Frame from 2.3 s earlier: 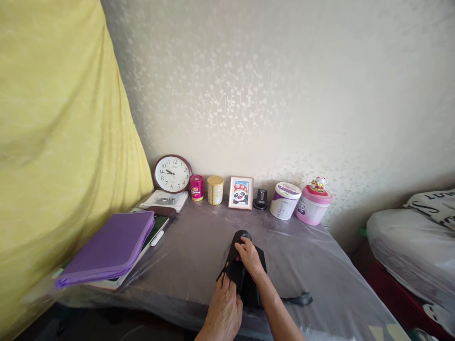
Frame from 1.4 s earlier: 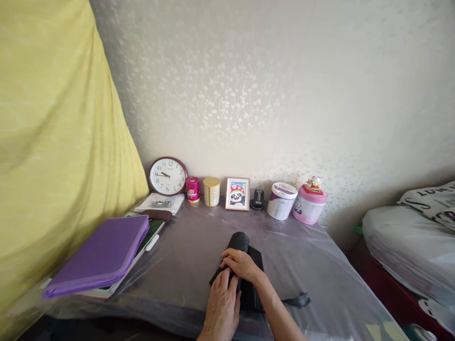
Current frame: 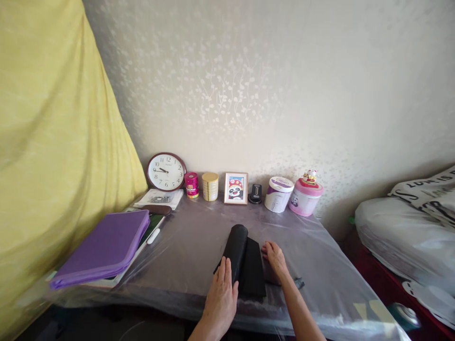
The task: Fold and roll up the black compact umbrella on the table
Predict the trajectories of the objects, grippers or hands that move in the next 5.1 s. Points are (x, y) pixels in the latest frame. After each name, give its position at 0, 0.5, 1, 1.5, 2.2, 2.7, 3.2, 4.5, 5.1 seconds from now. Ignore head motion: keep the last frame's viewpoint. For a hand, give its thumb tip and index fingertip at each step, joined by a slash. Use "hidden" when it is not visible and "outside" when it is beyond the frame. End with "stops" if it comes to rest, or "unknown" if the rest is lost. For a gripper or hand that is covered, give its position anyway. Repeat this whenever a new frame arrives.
black compact umbrella: (238, 260) (238, 260) (238, 260) (237, 259) (236, 259) (236, 259) (235, 256) (244, 249) (236, 256)
left hand: (232, 281)/(230, 259) (232, 281)/(230, 259) (222, 297)/(227, 259) (219, 297)/(226, 260) (219, 294)/(223, 261) (226, 293)/(231, 269) (215, 294)/(225, 263) (221, 276)/(216, 242) (223, 283)/(221, 258)
right hand: (267, 242)/(262, 243) (253, 247)/(252, 248) (246, 241)/(247, 238) (234, 238)/(234, 232) (224, 246)/(221, 238) (222, 247)/(220, 241) (230, 260)/(223, 257) unknown

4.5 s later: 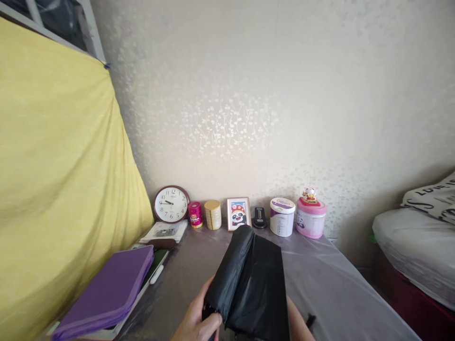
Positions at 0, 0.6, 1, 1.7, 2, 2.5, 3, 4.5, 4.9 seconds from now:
black compact umbrella: (243, 282) (240, 293) (244, 299) stops
left hand: (220, 316)/(216, 276) (226, 329)/(224, 297) outside/(222, 303) outside/(224, 302) outside/(224, 301) outside/(225, 307) (236, 338)/(235, 299) (233, 337)/(229, 301) outside/(228, 300)

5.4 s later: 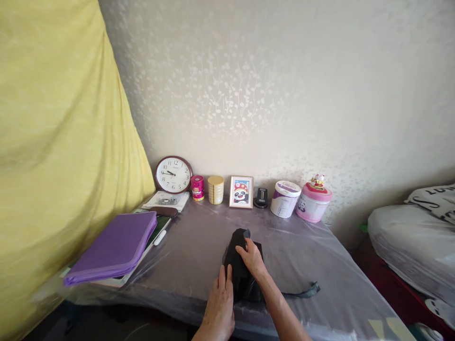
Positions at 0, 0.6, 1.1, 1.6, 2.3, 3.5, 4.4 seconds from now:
left hand: (222, 315)/(229, 269) (222, 306)/(221, 266) (225, 308)/(234, 267) (220, 311)/(229, 270) (218, 314)/(228, 270) (218, 314)/(226, 270) (218, 303)/(221, 264)
right hand: (238, 246)/(241, 239) (229, 247)/(226, 252) (229, 248)/(224, 257) (231, 251)/(225, 250) (256, 233)/(253, 231) (236, 248)/(238, 240) (226, 249)/(223, 255)

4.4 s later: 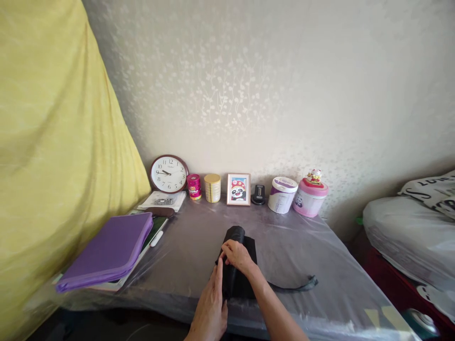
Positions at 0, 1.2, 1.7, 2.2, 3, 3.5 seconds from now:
right hand: (224, 247)/(221, 253) (225, 254)/(219, 254) (234, 229)/(231, 226) unknown

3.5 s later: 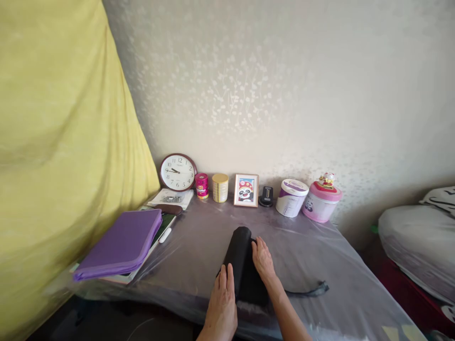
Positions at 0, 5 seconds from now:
black compact umbrella: (243, 265) (257, 271)
left hand: (222, 303)/(230, 267) (248, 329)/(237, 284)
right hand: (252, 244)/(253, 239) (257, 253)/(259, 252)

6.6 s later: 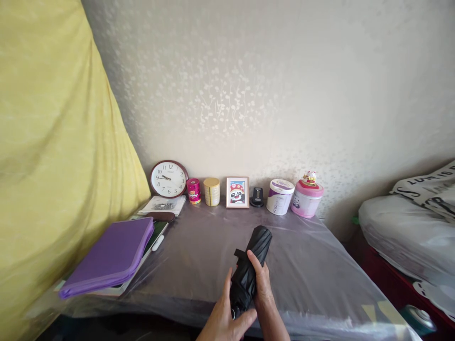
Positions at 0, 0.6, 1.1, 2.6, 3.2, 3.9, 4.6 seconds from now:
black compact umbrella: (250, 269) (243, 265) (242, 265) (242, 269) (243, 268) (241, 267) (235, 264)
left hand: (249, 308)/(231, 267) (233, 294)/(231, 261) (231, 296)/(235, 263) (222, 310)/(231, 271) (219, 306)/(228, 272) (222, 304)/(227, 270) (205, 290)/(211, 261)
right hand: (250, 253)/(246, 254) (245, 256)/(254, 245) (246, 259)/(245, 259) (240, 259)/(230, 253) (274, 259)/(269, 255) (246, 265)/(242, 256) (285, 265)/(281, 263)

